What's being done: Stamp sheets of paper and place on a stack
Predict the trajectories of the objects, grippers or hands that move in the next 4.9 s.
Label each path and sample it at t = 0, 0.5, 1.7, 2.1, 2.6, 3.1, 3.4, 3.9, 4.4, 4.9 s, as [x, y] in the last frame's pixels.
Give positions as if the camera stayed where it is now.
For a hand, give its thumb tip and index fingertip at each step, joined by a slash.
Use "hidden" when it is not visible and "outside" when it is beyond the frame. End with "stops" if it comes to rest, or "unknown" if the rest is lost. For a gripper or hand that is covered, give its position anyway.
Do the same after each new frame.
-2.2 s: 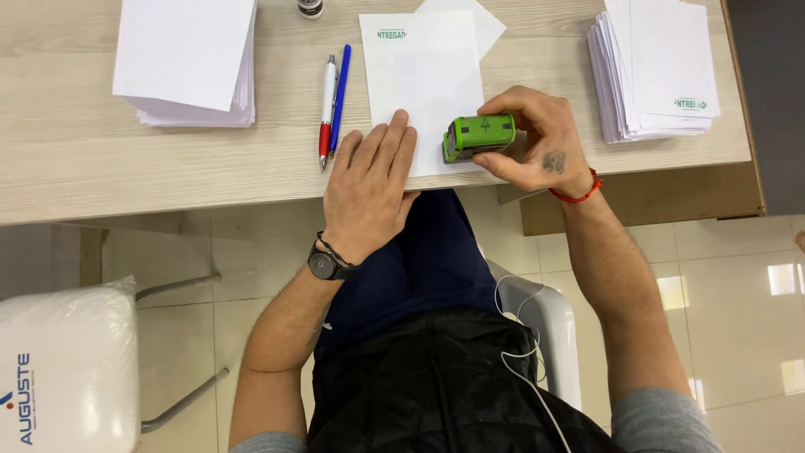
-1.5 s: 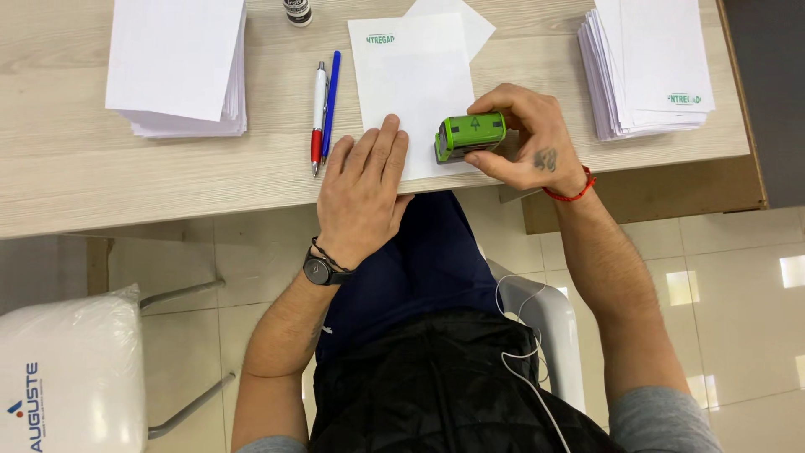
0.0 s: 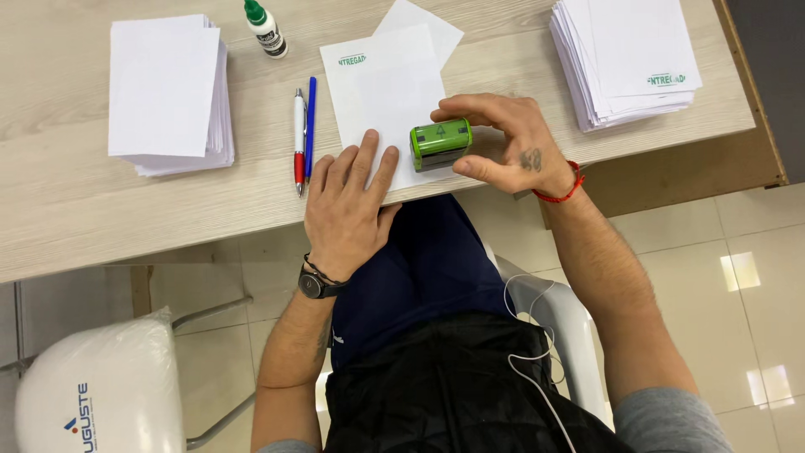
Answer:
green and black self-inking stamp: [440, 143] [440, 147] [438, 142] [440, 145] [441, 146] [442, 148] [442, 146] [439, 148] [435, 146] [383, 19]
left hand: [397, 202]/[395, 148] [398, 204]/[396, 148] [436, 163]/[422, 122] [435, 165]/[423, 127] [436, 167]/[424, 127] [438, 169]/[427, 127] [438, 168]/[426, 127] [430, 192]/[396, 143] [417, 195]/[380, 162] [412, 195]/[379, 165]
right hand: [453, 164]/[443, 103] [447, 161]/[439, 117] [438, 163]/[433, 118] [433, 169]/[427, 125] [439, 169]/[433, 134] [440, 168]/[435, 135] [439, 167]/[435, 134] [436, 165]/[431, 131] [437, 162]/[434, 128] [394, 44]/[405, 1]

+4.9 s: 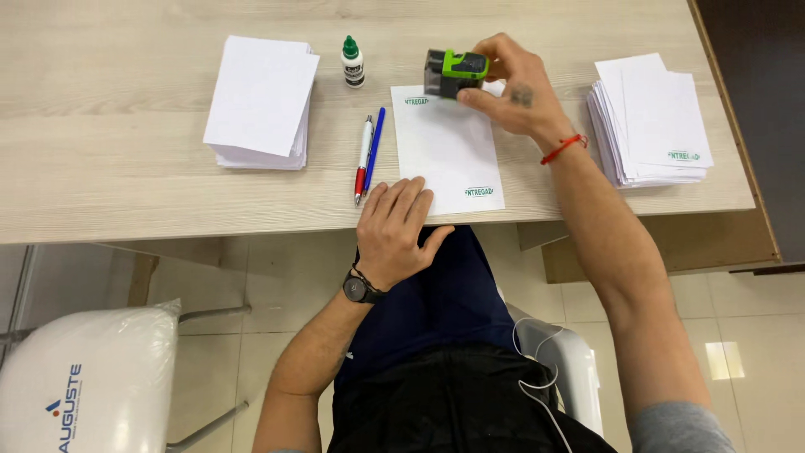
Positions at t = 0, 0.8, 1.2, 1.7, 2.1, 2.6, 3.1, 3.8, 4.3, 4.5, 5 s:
small white paper sheet: [458, 161] [461, 165] [526, 168] [692, 81] [659, 119] stops
small white paper sheet: hidden hidden hidden hidden hidden hidden [205, 102] [177, 56] [434, 166] [441, 165] [481, 149]
left hand: [455, 223]/[429, 193] [458, 229]/[420, 192] [427, 215]/[417, 200] [443, 218]/[419, 198] [453, 237]/[417, 196] [449, 221]/[427, 198] [431, 208]/[426, 204] [445, 225]/[423, 202] [447, 229]/[412, 197] [457, 240]/[413, 189] [461, 225]/[418, 182]
right hand: [457, 95]/[473, 63] [435, 228]/[440, 197] [578, 185]/[577, 181] [659, 130]/[667, 136] [579, 236]/[566, 231] [423, 193]/[440, 198] [293, 147]/[303, 148] [343, 31]/[354, 39] [504, 197]/[497, 194] [491, 206]/[486, 200] [454, 106]/[476, 50]

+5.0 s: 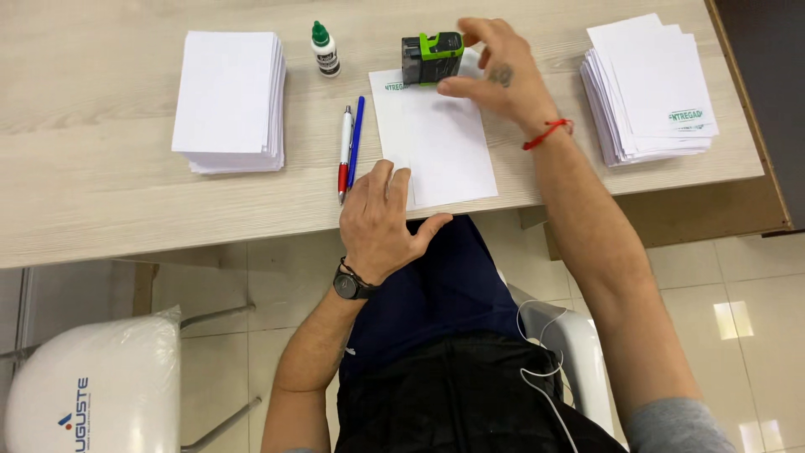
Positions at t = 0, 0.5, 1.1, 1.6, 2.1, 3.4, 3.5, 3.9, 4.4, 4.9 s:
green and black self-inking stamp: [431, 58] [513, 70] [531, 125] [528, 131] [523, 123] [475, 168] stops
left hand: [453, 215]/[404, 173] [445, 208]/[432, 166] [447, 210]/[421, 170] stops
right hand: [439, 86]/[458, 23] [537, 73]/[525, 78] [565, 128]/[532, 115] [567, 129]/[543, 130] [549, 132]/[543, 108] [478, 186]/[478, 143] stops

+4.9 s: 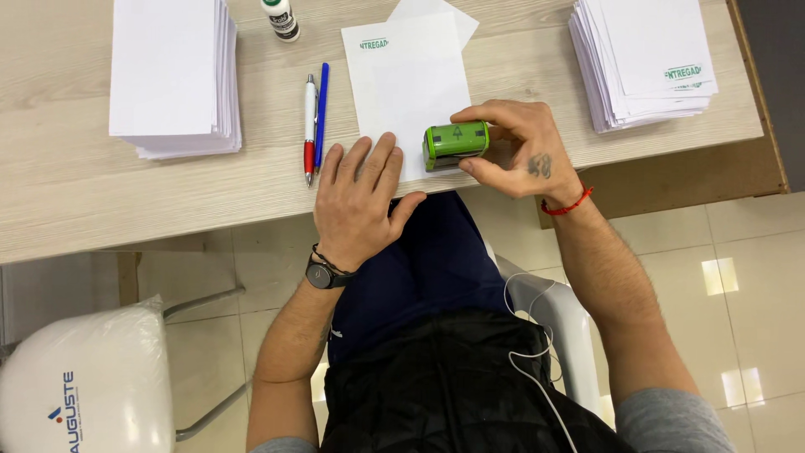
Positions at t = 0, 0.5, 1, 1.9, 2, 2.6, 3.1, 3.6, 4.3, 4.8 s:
green and black self-inking stamp: [455, 143] [455, 145] [456, 146] [451, 144] [450, 145] [451, 145] [450, 147] [444, 33] [412, 24] [412, 24]
small white paper sheet: [423, 116] [423, 116] [423, 116] [423, 116] [423, 116] [423, 116] [423, 116] [423, 116] [423, 116] [428, 145]
left hand: [429, 194]/[399, 150] [428, 194]/[399, 150] [453, 179]/[425, 110] [447, 164]/[435, 125] [446, 164]/[435, 125] [444, 164]/[434, 126] [438, 205]/[399, 151] [436, 190]/[400, 157] [436, 191]/[400, 151] [424, 190]/[382, 136]
right hand: [458, 162]/[456, 119] [465, 169]/[459, 107] [455, 173]/[455, 111] [446, 168]/[452, 131] [447, 168]/[452, 130] [447, 170]/[449, 132] [448, 166]/[448, 133] [459, 48]/outside [431, 56]/outside [433, 200]/[414, 187]

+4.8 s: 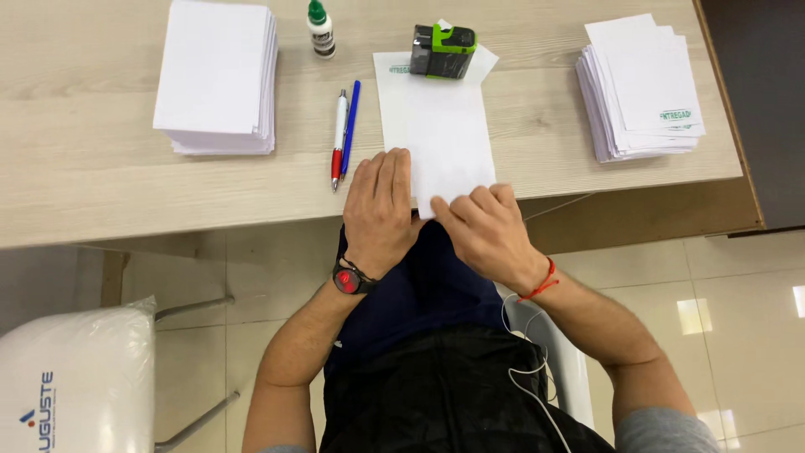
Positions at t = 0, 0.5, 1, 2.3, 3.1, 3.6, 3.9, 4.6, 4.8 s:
small white paper sheet: [453, 161] [746, 44] [636, 85] stops
small white paper sheet: hidden hidden hidden [238, 69] [262, 67] [257, 67] [258, 72] [405, 24] [439, 99]
left hand: [437, 205]/[405, 151] [450, 213]/[401, 156] [453, 216]/[400, 156] [458, 314]/[449, 304] [470, 306]/[459, 303] [472, 306]/[460, 303] [472, 307]/[462, 302] [466, 310]/[452, 306] [473, 327]/[450, 317]
right hand: [448, 214]/[431, 201] [783, 60]/[786, 62] [613, 151]/[631, 140] [483, 339]/[498, 353] [276, 128]/[280, 125] [268, 125]/[276, 125] [285, 127]/[277, 128] [475, 48]/[463, 62] [493, 145]/[481, 154]

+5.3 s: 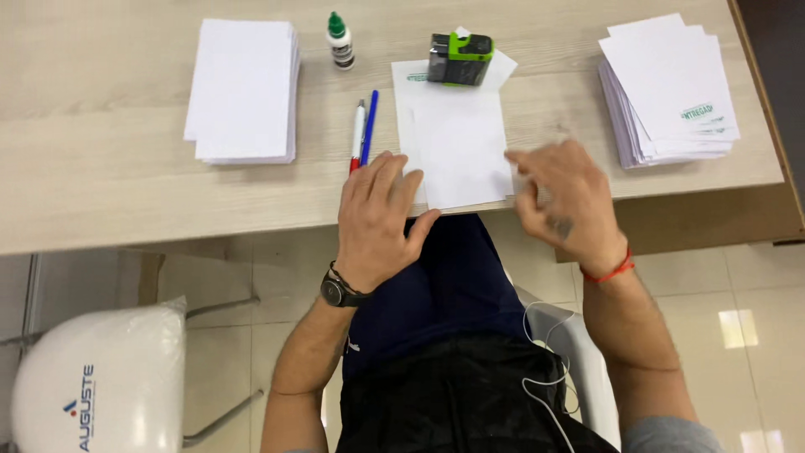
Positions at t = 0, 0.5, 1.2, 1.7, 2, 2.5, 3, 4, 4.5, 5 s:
green and black self-inking stamp: [459, 59] [467, 53] [527, 109] [522, 120] [521, 121] [521, 123] [523, 131] [486, 171] stops
left hand: [440, 208]/[419, 174] [441, 202]/[428, 168] [438, 196]/[431, 164] [452, 208]/[443, 172] [451, 208]/[442, 169] stops
right hand: [523, 178]/[508, 156] [474, 63]/[485, 48] [558, 106]/[541, 91] [552, 115]/[533, 103] [550, 116]/[529, 106] [551, 119]/[529, 109] [554, 125]/[530, 116] [486, 188]/[488, 142] stops

